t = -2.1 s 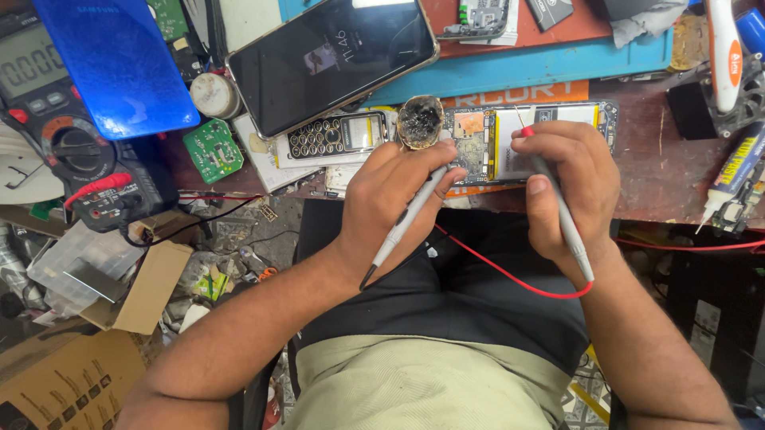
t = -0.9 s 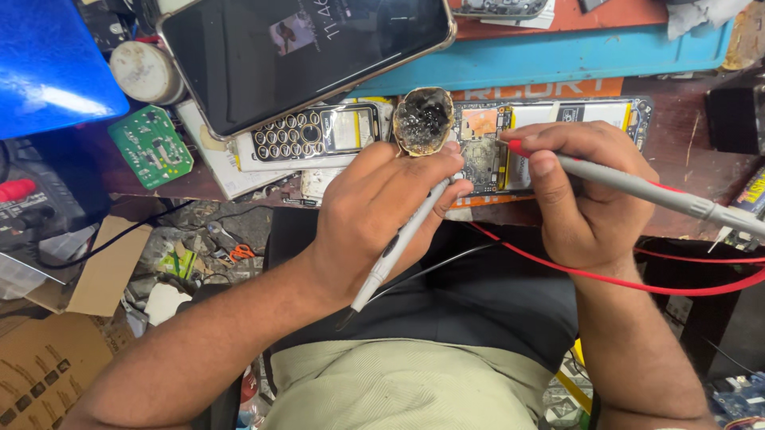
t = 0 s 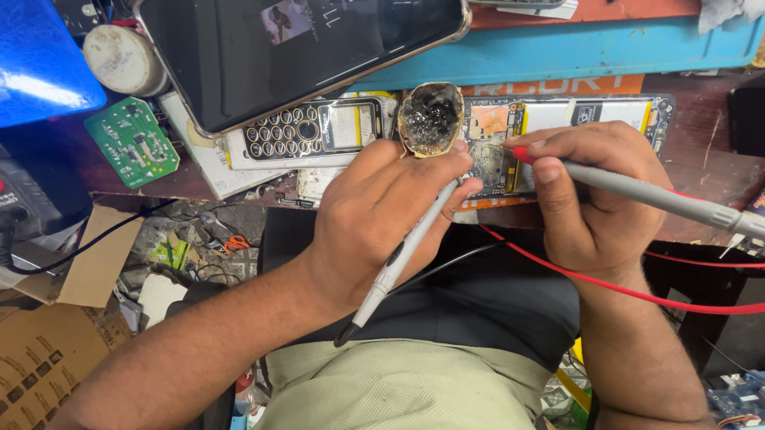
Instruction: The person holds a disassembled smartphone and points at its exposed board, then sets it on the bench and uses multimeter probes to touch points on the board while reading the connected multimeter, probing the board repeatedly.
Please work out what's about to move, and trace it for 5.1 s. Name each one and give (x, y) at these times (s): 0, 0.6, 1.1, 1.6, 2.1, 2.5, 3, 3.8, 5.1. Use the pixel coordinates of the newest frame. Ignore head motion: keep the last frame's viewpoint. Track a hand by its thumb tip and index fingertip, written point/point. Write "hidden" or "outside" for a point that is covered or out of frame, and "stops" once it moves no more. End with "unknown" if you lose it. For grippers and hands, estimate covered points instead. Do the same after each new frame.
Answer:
grey multimeter probe with red tip and lead: (639, 191) (633, 190) (604, 170) (614, 166) (637, 189) (627, 187) (627, 193) (628, 199) (560, 138)
grey multimeter probe with black lead: (409, 247) (410, 248) (423, 242) (426, 235) (412, 248) (412, 254) (410, 257) (405, 262) (438, 237)
left hand: (468, 190)/(463, 158) (472, 192)/(464, 161) (474, 188)/(466, 155) (471, 188)/(463, 157) (469, 191)/(462, 154) (474, 189)/(464, 151) (474, 190)/(463, 155) (475, 188)/(461, 152) (486, 188)/(472, 162)
right hand: (535, 149)/(538, 150) (532, 150)/(540, 151) (553, 151)/(556, 157) (556, 142)/(558, 143) (545, 147)/(552, 150) (542, 149)/(546, 156) (540, 155)/(549, 157) (542, 165)/(553, 171) (578, 132)/(555, 139)

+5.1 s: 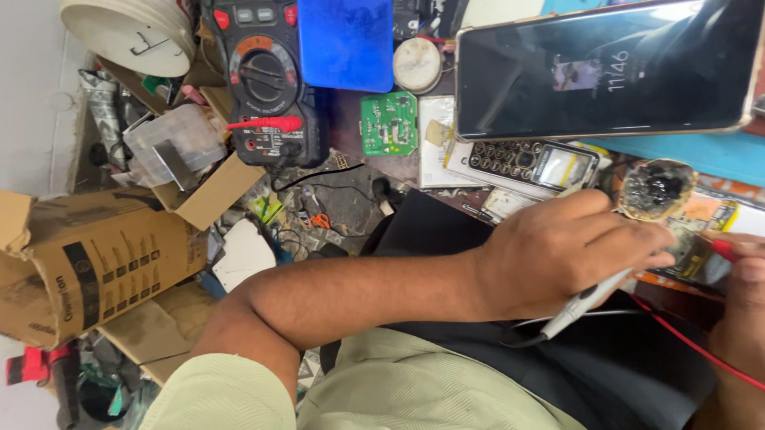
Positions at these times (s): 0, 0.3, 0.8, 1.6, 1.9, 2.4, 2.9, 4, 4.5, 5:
grey multimeter probe with red tip and lead: (732, 251) outside outside outside outside outside outside outside stops
left hand: (662, 272)/(658, 243) (659, 275)/(658, 242) (651, 275)/(663, 242) (655, 247)/(664, 224) (646, 243)/(667, 216) (643, 249)/(671, 220) (654, 251)/(670, 219) (649, 249)/(669, 218) (654, 250)/(668, 220) (647, 244)/(666, 221)
right hand: (760, 253)/(724, 250) (756, 270)/(735, 272) (747, 265)/(744, 273) outside outside outside outside outside outside outside

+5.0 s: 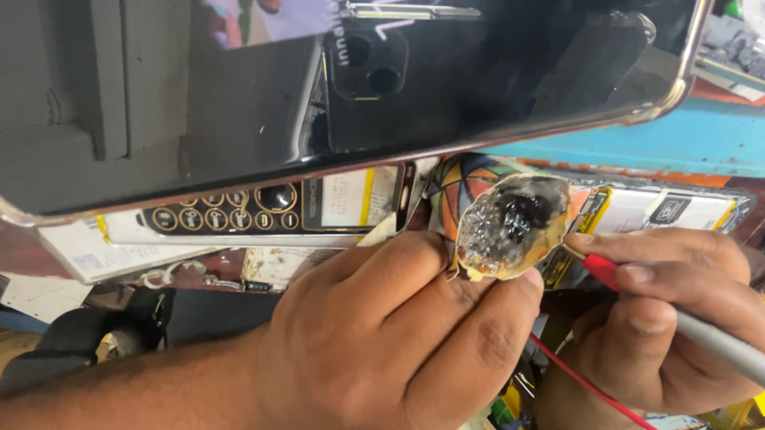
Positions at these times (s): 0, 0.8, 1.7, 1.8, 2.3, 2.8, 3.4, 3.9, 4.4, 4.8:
grey multimeter probe with red tip and lead: (708, 336) hidden (660, 271) (634, 246) (618, 225) (621, 226) (630, 245) (636, 253) (676, 292) (662, 281)
grey multimeter probe with black lead: hidden (450, 358) (421, 399) (421, 389) (423, 371) (422, 379) (423, 380) (419, 386) (421, 407) (419, 398)
left hand: (499, 291)/(522, 262) (502, 275)/(517, 264) (507, 308)/(515, 295) (509, 303)/(517, 289) (503, 298)/(509, 278) (503, 304)/(512, 284) (503, 307)/(516, 280) (502, 310)/(515, 283) (510, 318)/(520, 301) (502, 311)/(514, 294)
right hand: (699, 299)/(664, 262) (592, 181)/(564, 173) (585, 227)/(576, 232) (582, 221)/(574, 221) (586, 221)/(580, 221) (582, 219)/(577, 221) (592, 229)/(585, 230) (592, 232)/(582, 230) (589, 244)/(584, 241) (593, 237)/(584, 236)

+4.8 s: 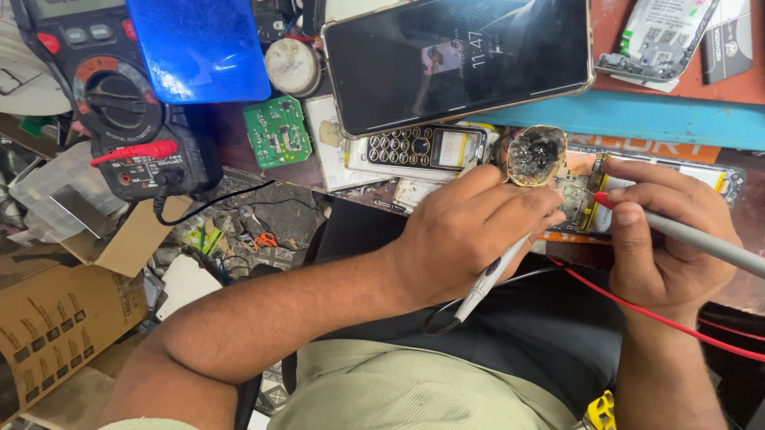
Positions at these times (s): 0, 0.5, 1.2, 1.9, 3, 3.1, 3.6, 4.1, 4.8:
grey multimeter probe with red tip and lead: (696, 239) (677, 228) (720, 251) outside (619, 320) stops
grey multimeter probe with black lead: (493, 274) (497, 272) (486, 273) (447, 414) (541, 309) stops
disassembled smartphone with exposed board and battery: (622, 186) (622, 186) (622, 186) (622, 186) (620, 195) (618, 200) (591, 225) (600, 229) (604, 234)
red charging cable with white plug: hidden hidden (756, 352) (756, 352) (667, 334) (700, 330) (678, 294) (675, 290) (676, 287)
left hand: (549, 228)/(552, 203) (550, 231)/(552, 201) (550, 223)/(553, 201) (535, 414)/(569, 357) (611, 236)/(654, 199) (612, 242)/(650, 210) (566, 261)/(612, 242) (584, 273)/(624, 245) (592, 261)/(624, 243)
right hand: (619, 193)/(618, 201) (625, 197)/(619, 205) (618, 195)/(616, 197) (515, 376)/(525, 351) (664, 340)/(673, 323) (690, 335)/(706, 320) (662, 294)/(679, 287) (659, 292)/(678, 280) (662, 287)/(676, 275)

